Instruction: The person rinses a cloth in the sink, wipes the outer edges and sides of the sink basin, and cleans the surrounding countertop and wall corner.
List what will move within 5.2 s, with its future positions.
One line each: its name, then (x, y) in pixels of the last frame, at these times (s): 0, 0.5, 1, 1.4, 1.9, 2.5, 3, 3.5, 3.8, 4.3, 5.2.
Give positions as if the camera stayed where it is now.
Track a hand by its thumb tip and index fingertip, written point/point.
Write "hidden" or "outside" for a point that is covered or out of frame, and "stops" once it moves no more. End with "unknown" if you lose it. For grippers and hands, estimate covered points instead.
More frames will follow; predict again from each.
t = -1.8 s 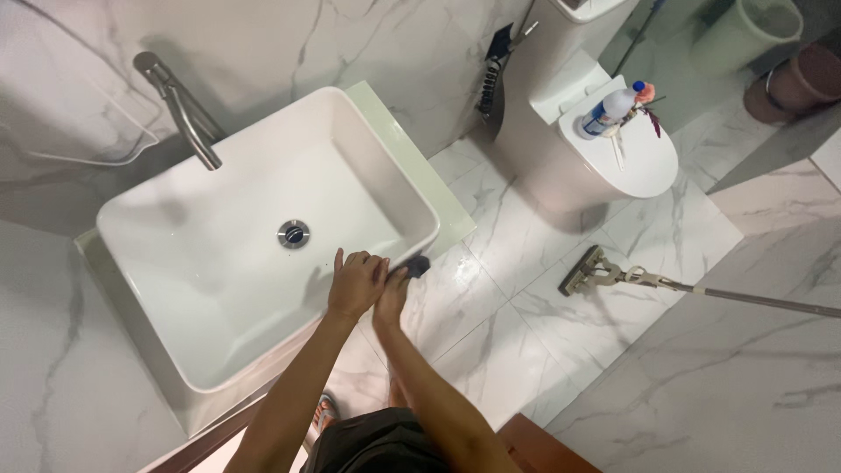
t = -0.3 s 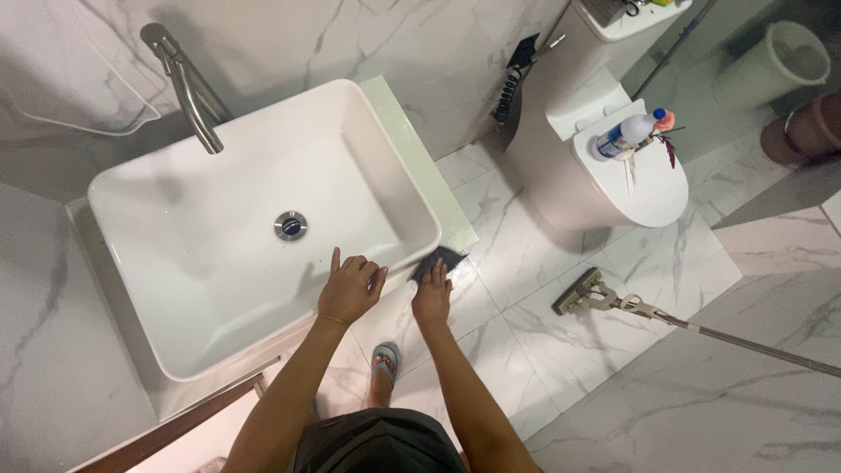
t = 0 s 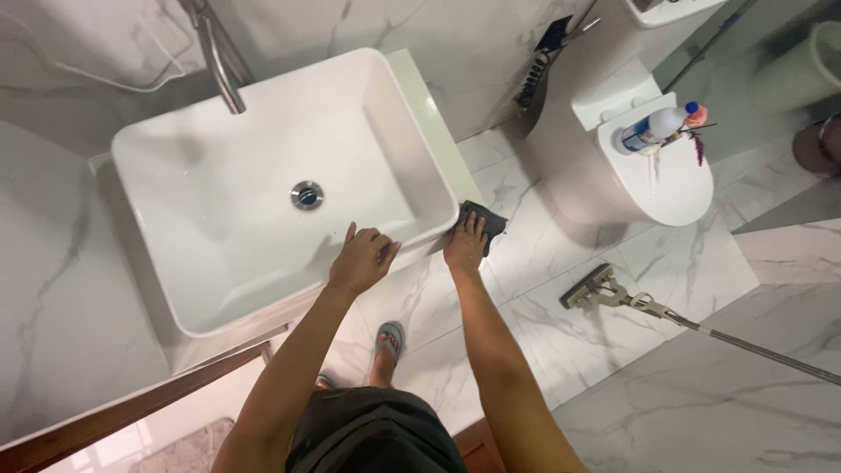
dark gray cloth: (480, 225) (446, 246) (288, 289) (368, 259) (249, 315) (320, 273) (223, 330) (359, 260) (271, 298) (385, 276) (299, 175)
left hand: (394, 247)/(386, 253) (225, 286)/(220, 282) (203, 299)/(202, 294) (201, 298)/(204, 292) (202, 291)/(205, 289) (200, 291)/(208, 284) (204, 293)/(210, 288) (206, 292)/(209, 294) (212, 292)/(213, 300) (320, 287)/(320, 276) (265, 174)/(274, 175)
right hand: (446, 242)/(457, 225) (419, 257)/(424, 239) (291, 307)/(288, 290) (350, 277)/(347, 262) (207, 337)/(203, 315) (319, 294)/(299, 278) (230, 329)/(215, 315) (360, 277)/(354, 256) (274, 313)/(264, 296) (397, 279)/(389, 267) (321, 153)/(304, 133)

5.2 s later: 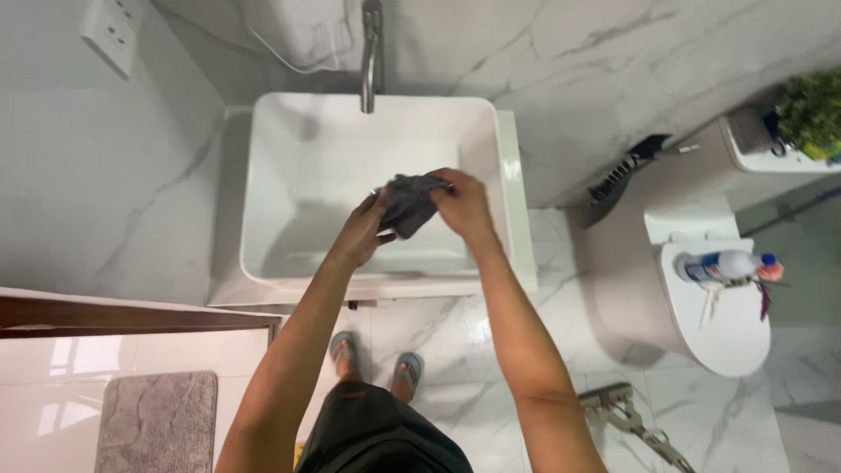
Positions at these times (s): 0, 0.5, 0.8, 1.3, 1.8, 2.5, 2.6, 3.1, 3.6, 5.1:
dark gray cloth: (410, 204) (378, 147) (381, 130) (380, 135) (381, 141) (382, 154) (382, 148) (380, 146) (379, 147) (362, 123)
metal faucet lever: (378, 26) outside outside outside stops
left hand: (383, 193)/(385, 196) (371, 143)/(364, 130) (377, 112)/(380, 106) (371, 99)/(377, 97) (357, 100)/(362, 106) (361, 107)/(362, 122) (366, 110)/(363, 113) (367, 108)/(358, 116) (372, 109)/(370, 110) (334, 88)/(354, 116)
right hand: (440, 193)/(431, 173) (371, 15)/(382, 20) (396, 9)/(390, 8) (386, 110)/(380, 100) (375, 118)/(376, 120) (380, 114)/(380, 119) (380, 115)/(380, 117) (378, 120)/(382, 124) (376, 113)/(376, 113) (357, 133)/(364, 143)

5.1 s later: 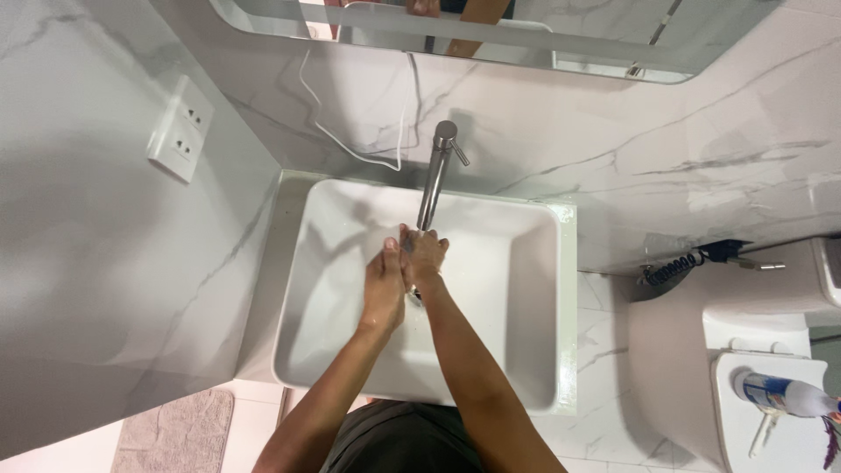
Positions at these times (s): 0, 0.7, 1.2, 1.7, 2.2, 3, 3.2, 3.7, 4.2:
dark gray cloth: (410, 246) (423, 257) (420, 244) (432, 256) (426, 257) (429, 251) (448, 265) (547, 308) (591, 341)
left hand: (387, 237)/(403, 265) (401, 244)/(413, 277) (404, 206)/(415, 235) (422, 242)/(429, 284) (405, 238)/(416, 276) (436, 248)/(445, 245) (453, 251)/(466, 236) (510, 287)/(527, 322) (575, 308)/(573, 311)
right hand: (403, 239)/(408, 246) (420, 243)/(424, 253) (397, 253)/(402, 240) (421, 238)/(423, 251) (425, 255)/(433, 249) (435, 246)/(421, 247) (442, 288)/(442, 274) (546, 312)/(572, 279) (624, 339)/(619, 322)

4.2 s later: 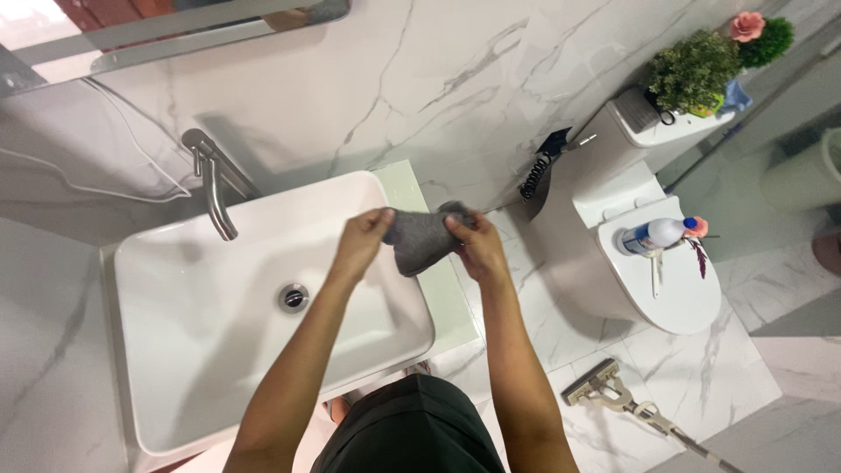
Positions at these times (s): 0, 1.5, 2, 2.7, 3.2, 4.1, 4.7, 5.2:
dark gray cloth: (424, 236) (456, 217) (437, 232) (411, 169) (437, 221) (469, 304) (423, 200) (430, 213)
left hand: (391, 211)/(399, 217) (404, 211)/(402, 208) (401, 210)/(383, 196) (389, 217)/(370, 199) (419, 258)/(400, 239) (430, 281)/(409, 270) (419, 204)/(400, 195) (415, 202)/(400, 194)
right hand: (446, 220)/(447, 209) (480, 240)/(462, 232) (422, 246)/(426, 221) (396, 172)/(398, 158) (424, 236)/(423, 215) (453, 314)/(453, 289) (410, 209)/(412, 188) (418, 225)/(417, 204)

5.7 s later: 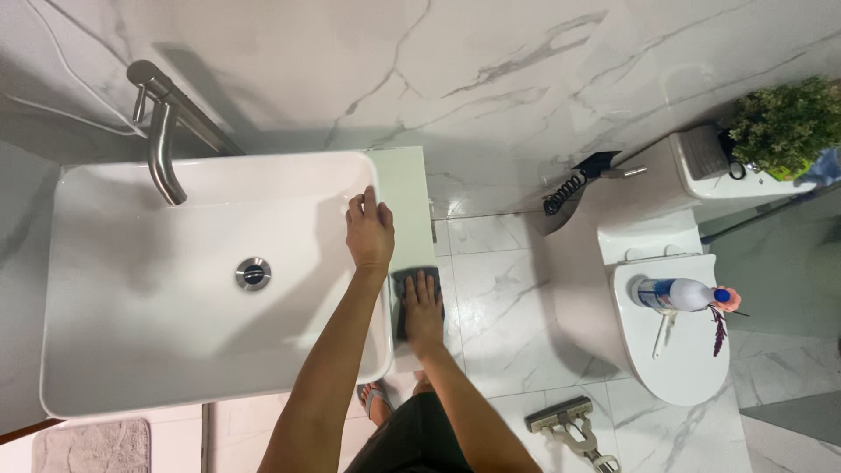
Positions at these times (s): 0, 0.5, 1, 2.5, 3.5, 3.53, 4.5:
dark gray cloth: (418, 297) (410, 176) (403, 166) (417, 170) (418, 169) (415, 170) (415, 194)
left hand: (383, 206)/(372, 188) (388, 206)/(370, 185) (394, 193)/(363, 170) (394, 195)/(366, 157) stops
right hand: (406, 298)/(409, 276) (401, 184)/(398, 162) (393, 174)/(385, 155) (418, 173)/(409, 153) (414, 179)/(408, 155) (409, 179)/(403, 155) (396, 210)/(413, 183)

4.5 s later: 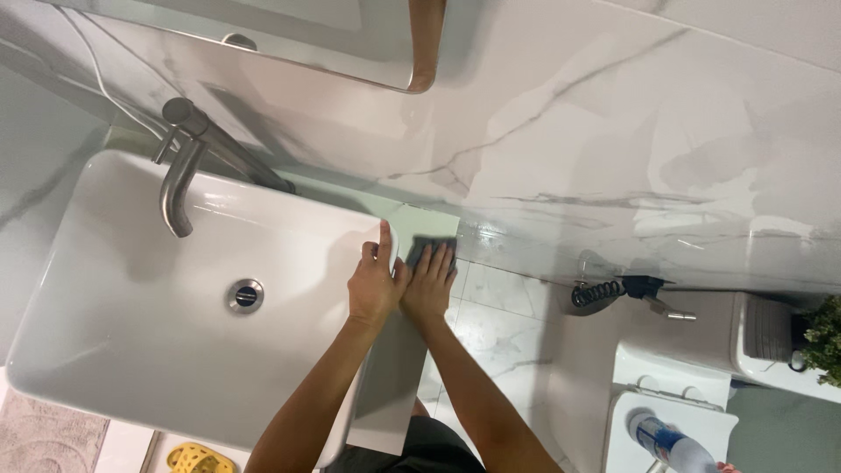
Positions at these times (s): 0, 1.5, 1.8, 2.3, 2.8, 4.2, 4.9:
dark gray cloth: (431, 259) (422, 315) (407, 361) (364, 396) (398, 297) (364, 401) (414, 250)
left hand: (401, 265)/(383, 224) (379, 303)/(355, 270) (319, 359)/(299, 326) (282, 379)/(266, 345) (291, 366)/(272, 330) (311, 362)/(300, 331) (370, 284)/(362, 263)
right hand: (407, 270)/(432, 246) (410, 301)/(417, 310) (391, 351)/(406, 360) (340, 401)/(355, 375) (380, 295)/(390, 268) (341, 401)/(356, 371) (391, 249)/(405, 224)

